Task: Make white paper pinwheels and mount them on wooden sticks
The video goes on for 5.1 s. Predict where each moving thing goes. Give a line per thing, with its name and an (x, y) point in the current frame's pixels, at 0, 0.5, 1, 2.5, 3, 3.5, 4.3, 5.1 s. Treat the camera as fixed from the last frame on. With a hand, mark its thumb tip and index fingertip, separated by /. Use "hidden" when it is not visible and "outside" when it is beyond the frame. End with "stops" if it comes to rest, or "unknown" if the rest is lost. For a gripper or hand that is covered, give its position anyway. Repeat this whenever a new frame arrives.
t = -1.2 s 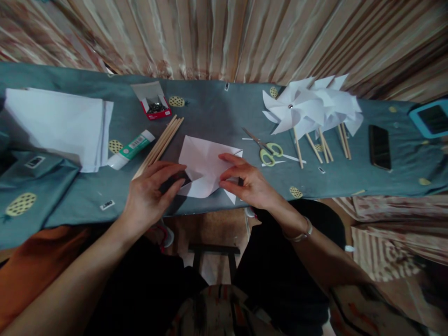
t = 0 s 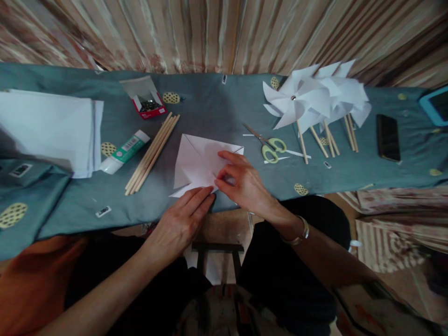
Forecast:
white paper pinwheel sheet: (207, 168) (207, 168) (207, 168) (206, 167) (206, 169) (212, 168) (226, 171) (229, 172)
left hand: (203, 213)/(217, 198) (204, 212)/(218, 196) (206, 212)/(219, 195) (203, 212)/(213, 198) (209, 210)/(213, 197) (198, 198)/(204, 193) (211, 206)/(217, 204) (207, 207)/(214, 203)
right hand: (218, 179)/(218, 183) (219, 178)/(218, 182) (218, 177)/(217, 182) (209, 181)/(193, 173) (235, 155)/(226, 139) (238, 157)/(237, 148) (260, 172)/(246, 168) (250, 196)/(245, 198)

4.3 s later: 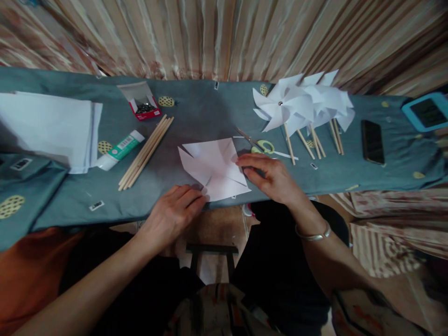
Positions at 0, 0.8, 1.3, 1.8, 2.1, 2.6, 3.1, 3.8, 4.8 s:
left hand: (200, 203)/(206, 201) (196, 203)/(204, 200) (202, 213)/(221, 200) (203, 213)/(217, 200) (204, 213)/(218, 198) (208, 210)/(218, 197) (209, 208)/(218, 194) stops
right hand: (247, 171)/(235, 168) (237, 193)/(232, 195) (222, 179)/(220, 181) (219, 176)/(216, 179) (219, 175)/(217, 178) (221, 179)/(223, 181) (222, 179)/(224, 183) (222, 179)/(218, 178) (220, 181)/(207, 179)

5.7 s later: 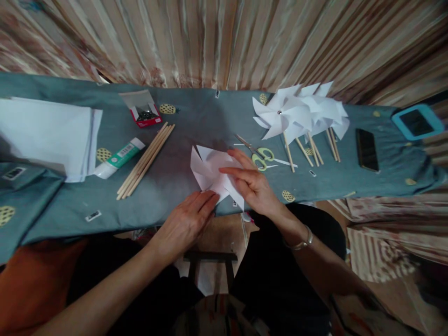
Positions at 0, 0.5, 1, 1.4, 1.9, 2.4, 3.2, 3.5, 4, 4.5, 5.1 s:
white paper pinwheel sheet: (218, 174) (220, 176) (218, 183) (218, 182) (215, 181) (213, 179) (209, 177) stops
left hand: (213, 212)/(220, 199) (200, 202)/(212, 196) (198, 198)/(210, 186) (215, 212)/(219, 210) (195, 209)/(202, 208) (204, 214)/(218, 202) (208, 212)/(217, 199) (209, 210)/(216, 198) stops
right hand: (235, 178)/(219, 171) (235, 165)/(232, 151) (251, 176)/(248, 165) (246, 187)/(240, 181) (243, 208)/(224, 197) (226, 195)/(217, 195) (217, 184)/(214, 188) (216, 183)/(214, 187) (216, 183)/(213, 185) stops

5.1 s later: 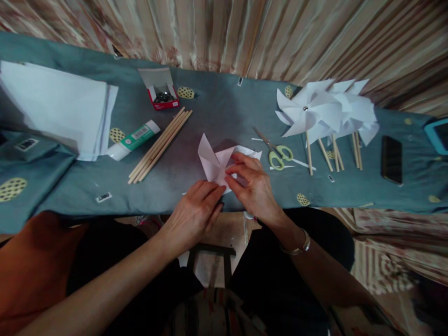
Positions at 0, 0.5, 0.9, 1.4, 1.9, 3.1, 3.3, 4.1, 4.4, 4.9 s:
left hand: (221, 203)/(227, 189) (220, 202)/(227, 190) (220, 203)/(227, 190) (217, 200)/(227, 190) (214, 198)/(225, 187) (214, 198)/(219, 183) (221, 201)/(225, 186) (219, 195)/(227, 184) stops
right hand: (229, 176)/(225, 175) (229, 177)/(221, 173) (232, 179)/(218, 173) (231, 184)/(219, 174) (232, 183)/(218, 173) (244, 183)/(233, 162) (243, 184)/(231, 165) (230, 176)/(227, 177) (229, 174)/(225, 175) (228, 173)/(224, 175)

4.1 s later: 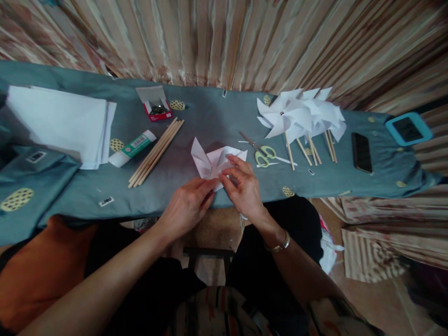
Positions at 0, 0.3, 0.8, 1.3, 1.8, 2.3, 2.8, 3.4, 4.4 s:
right hand: (222, 175)/(219, 176) (220, 174)/(217, 175) (220, 173)/(216, 175) (219, 172)/(216, 172) (222, 175)/(211, 171) (224, 173)/(214, 171) (225, 176)/(212, 171) (246, 165)/(244, 159) (228, 171)/(220, 168)

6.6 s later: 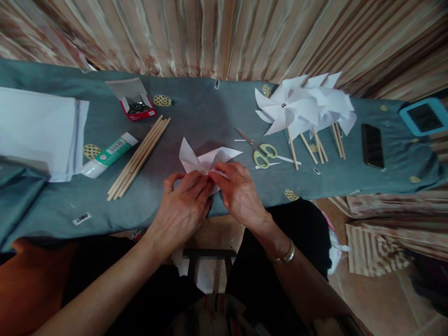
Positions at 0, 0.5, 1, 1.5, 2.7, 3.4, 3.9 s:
left hand: (209, 195)/(216, 185) (197, 199)/(200, 180) (186, 188)/(194, 177) (163, 168)/(175, 162) (175, 166)/(195, 173) (185, 161)/(203, 167) (206, 178)/(200, 165)
right hand: (218, 182)/(207, 176) (213, 182)/(208, 182) (216, 180)/(208, 181) (219, 191)/(210, 182) (216, 180)/(205, 178) (216, 186)/(207, 177) (198, 213)/(202, 177)

